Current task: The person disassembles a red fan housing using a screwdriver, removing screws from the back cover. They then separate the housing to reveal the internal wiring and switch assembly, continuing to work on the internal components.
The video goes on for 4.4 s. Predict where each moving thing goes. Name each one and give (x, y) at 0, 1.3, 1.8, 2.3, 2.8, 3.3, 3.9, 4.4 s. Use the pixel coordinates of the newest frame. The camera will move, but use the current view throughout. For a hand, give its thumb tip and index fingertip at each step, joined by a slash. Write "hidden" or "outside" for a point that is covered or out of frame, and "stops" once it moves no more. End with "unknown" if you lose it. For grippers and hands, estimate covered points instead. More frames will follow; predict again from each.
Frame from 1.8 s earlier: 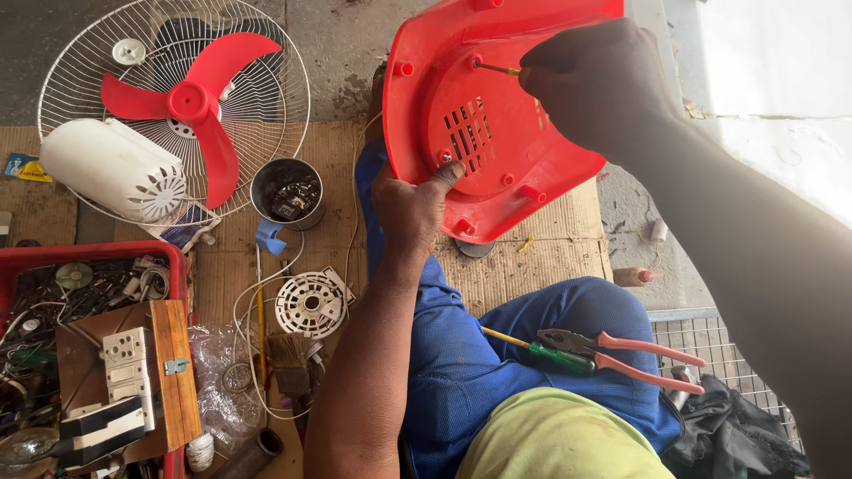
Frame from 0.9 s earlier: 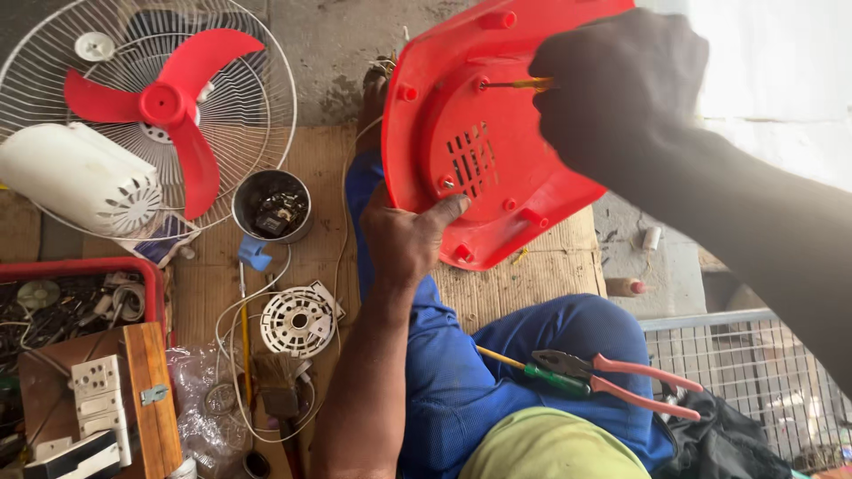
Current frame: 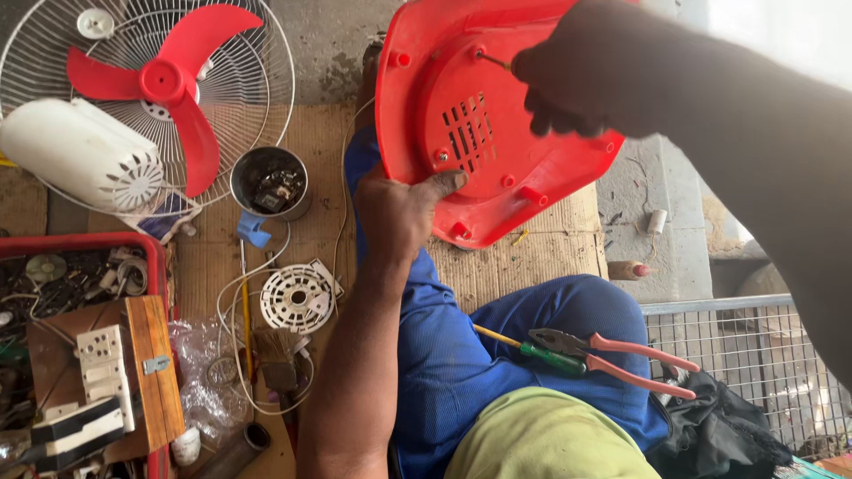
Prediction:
yellow-handled screwdriver: (506, 65) (532, 57) (532, 56) (525, 69) (538, 55) (532, 63) (542, 25) (516, 65)
right hand: (533, 70)/(558, 122) (512, 70)/(529, 34) (523, 65)/(545, 19) (540, 65)/(564, 103) (546, 54)/(537, 25) (541, 68)/(549, 49) (488, 57)/(527, 67) (485, 92)/(494, 109)

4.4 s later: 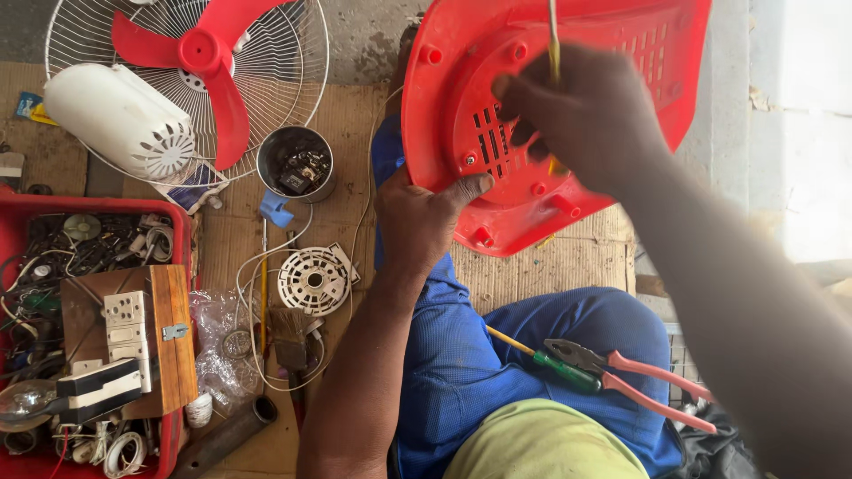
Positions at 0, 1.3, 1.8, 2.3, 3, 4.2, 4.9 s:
red plastic fan base: (546, 100) (529, 101) (450, 154) (681, 45) (846, 150) (552, 162) (603, 130)
yellow-handled screwdriver: (554, 64) (606, 245) (576, 247) (722, 222) (779, 296) (583, 252) (623, 215)
cream plastic fan housing: hidden hidden (643, 128) (626, 128) (603, 129) outside (557, 115)
push-button switch assembly: hidden hidden hidden hidden (584, 138) outside (466, 103)
left hand: (484, 182)/(466, 158) (400, 124)/(446, 112) (406, 182)/(423, 181) (425, 258)/(427, 262) (552, 196)/(516, 158) (463, 99)/(457, 86) (510, 171)/(483, 142)
right hand: (516, 92)/(525, 110) (621, 171)/(615, 165) (577, 168)/(564, 161) (783, 142)/(770, 125) (845, 249)/outside (594, 209)/(584, 215) (625, 158)/(619, 155)

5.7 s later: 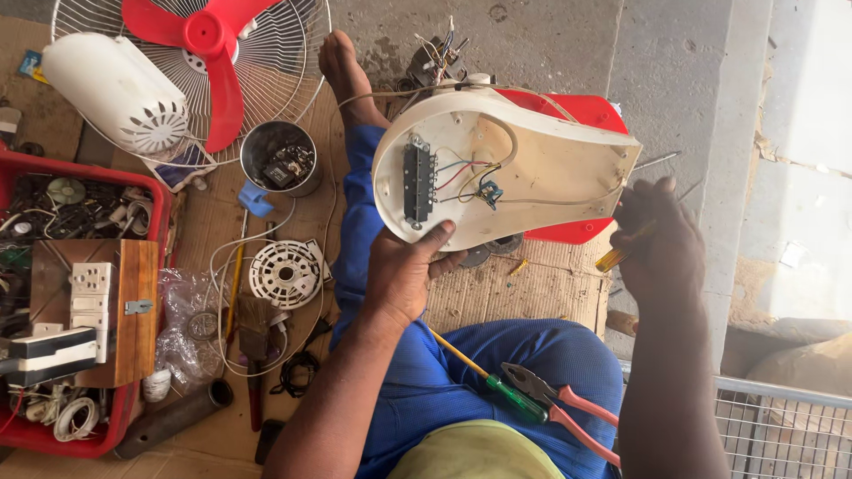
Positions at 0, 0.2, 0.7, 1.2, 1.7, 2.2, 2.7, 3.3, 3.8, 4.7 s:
yellow-handled screwdriver: (626, 246) (652, 249) (560, 251) (509, 248) (495, 240) (523, 251) (530, 262) (523, 255) (528, 253) (543, 257)
cream plastic fan housing: (493, 170) (519, 158) (548, 163) (532, 164) (525, 167) (516, 170) (539, 172) (535, 167) stops
push-button switch assembly: (418, 182) (439, 161) (477, 167) (487, 160) (486, 160) (498, 164) (520, 165) (514, 160) (506, 163) (502, 161)
left hand: (446, 225)/(442, 206) (447, 213)/(439, 191) (485, 223)/(478, 210) (492, 210)/(485, 211) (495, 217)/(488, 202) (500, 225)/(492, 200) (517, 227)/(508, 202) stops
right hand: (668, 187)/(642, 186) (638, 239)/(642, 226) (580, 274)/(581, 252) (521, 262)/(526, 246) (506, 251)/(509, 285) (532, 273)/(540, 278) (535, 284)/(545, 257) (527, 255)/(531, 280) (519, 266)/(541, 246) (537, 293)/(553, 259)

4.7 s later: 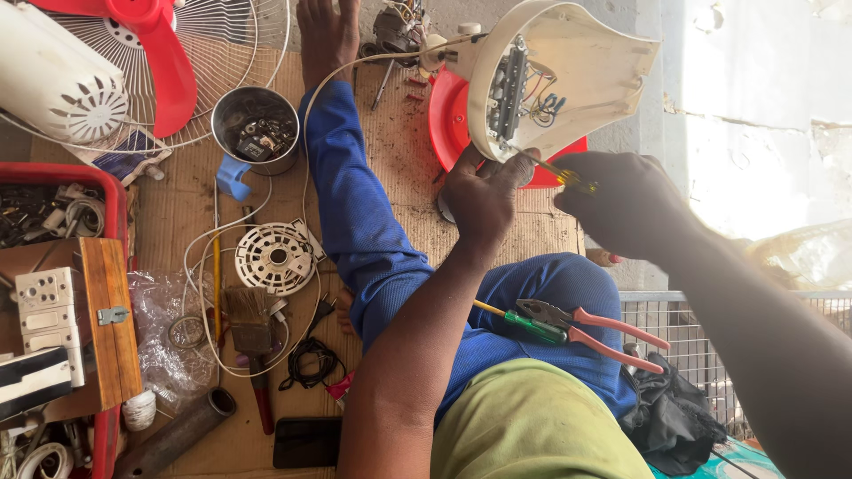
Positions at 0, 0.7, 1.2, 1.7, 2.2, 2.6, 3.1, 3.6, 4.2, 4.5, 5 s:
yellow-handled screwdriver: (562, 174) (565, 141) (527, 128) (508, 128) (489, 127) (475, 127) (566, 127) (490, 219) (572, 128) (536, 79) (521, 79)
cream plastic fan housing: (556, 80) (542, 81) (552, 67) (547, 58) (514, 70) (501, 78) (518, 55) (537, 67) (544, 67) (533, 57) (532, 54)
push-button switch assembly: (509, 92) (486, 109) (494, 95) (485, 99) (457, 106) (449, 114) (461, 88) (475, 103) stops
left hand: (530, 154)/(513, 132) (525, 173)/(507, 142) (496, 140)/(493, 127) (483, 136)/(483, 131) (454, 143)/(457, 136) (449, 151)/(449, 137) (468, 132)/(445, 100) (489, 144)/(456, 91) (490, 143)/(449, 80) (485, 142)/(451, 80) (485, 142)/(455, 85)
right hand: (564, 207)/(568, 177) (549, 164)/(560, 143) (515, 149)/(514, 142) (494, 150)/(509, 147) (479, 155)/(484, 152) (482, 164)/(488, 161) (556, 179)/(551, 170) (480, 237)/(482, 230) (597, 141)/(589, 124) (548, 83)/(545, 72) (545, 78)/(536, 78)

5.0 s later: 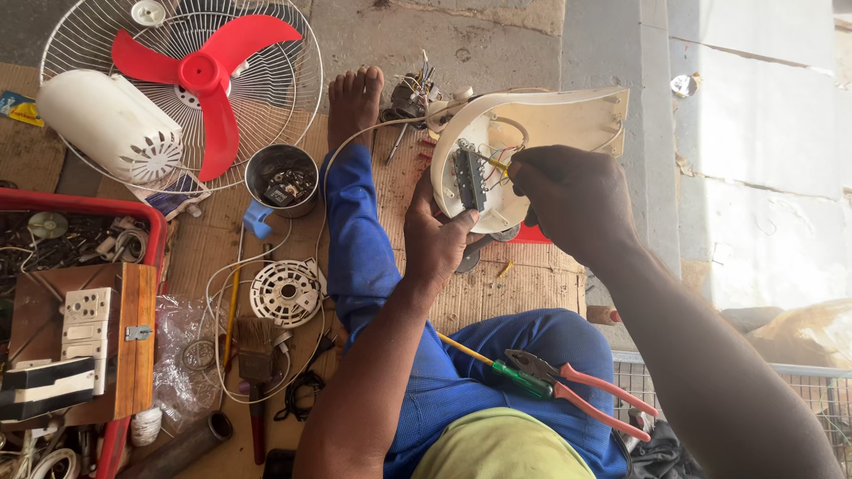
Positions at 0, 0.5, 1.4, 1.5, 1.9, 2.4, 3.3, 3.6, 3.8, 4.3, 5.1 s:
yellow-handled screwdriver: (501, 168) (494, 171) (511, 152) (506, 148) (511, 152) (510, 155) (518, 166) (521, 140) (503, 144) (556, 170) (519, 165)
cream plastic fan housing: (519, 144) (523, 149) (508, 159) (502, 155) (507, 158) (515, 154) (516, 155) (520, 153) (527, 154) stops
push-button switch assembly: (469, 178) (470, 180) (472, 179) (469, 178) (470, 178) (473, 178) (474, 180) (479, 179) (480, 186) (483, 180) (495, 175)
left hand: (475, 212)/(452, 163) (476, 213)/(454, 165) (477, 211)/(462, 166) (474, 215)/(459, 170) (478, 217)/(461, 168) (478, 226)/(464, 165) stops
right hand: (519, 170)/(515, 167) (507, 174)/(497, 203) (535, 159)/(524, 147) (519, 143)/(503, 129) (524, 152)/(514, 138) (491, 163)/(509, 127) (527, 189)/(523, 155) (494, 171)/(518, 151) (480, 157)/(485, 144) (528, 160)/(522, 154) (488, 184)/(501, 180)

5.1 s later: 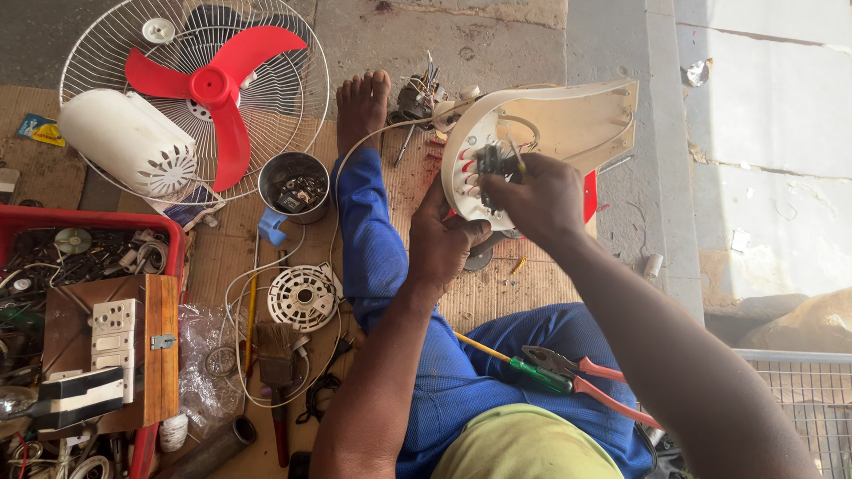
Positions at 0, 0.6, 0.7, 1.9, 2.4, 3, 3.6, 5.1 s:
yellow-handled screwdriver: (519, 162) (576, 181) (568, 196) (563, 213) (578, 214) (562, 242) (565, 246) (618, 238)
push-button switch assembly: (495, 173) (556, 160) (556, 168) (534, 176) (546, 178) (532, 211) (534, 220) (592, 209)
left hand: (486, 226)/(468, 168) (480, 221)/(463, 171) (477, 219)/(464, 174) (462, 190)/(454, 160) (448, 192)/(444, 161) (457, 204)/(449, 175) (473, 197)/(463, 170) (485, 202)/(470, 177)
right hand: (488, 182)/(502, 178) (582, 152)/(568, 155) (574, 165)/(561, 164) (568, 184)/(537, 182) (584, 187)/(552, 168) (563, 217)/(541, 205) (562, 231)/(543, 193) (621, 219)/(604, 191)

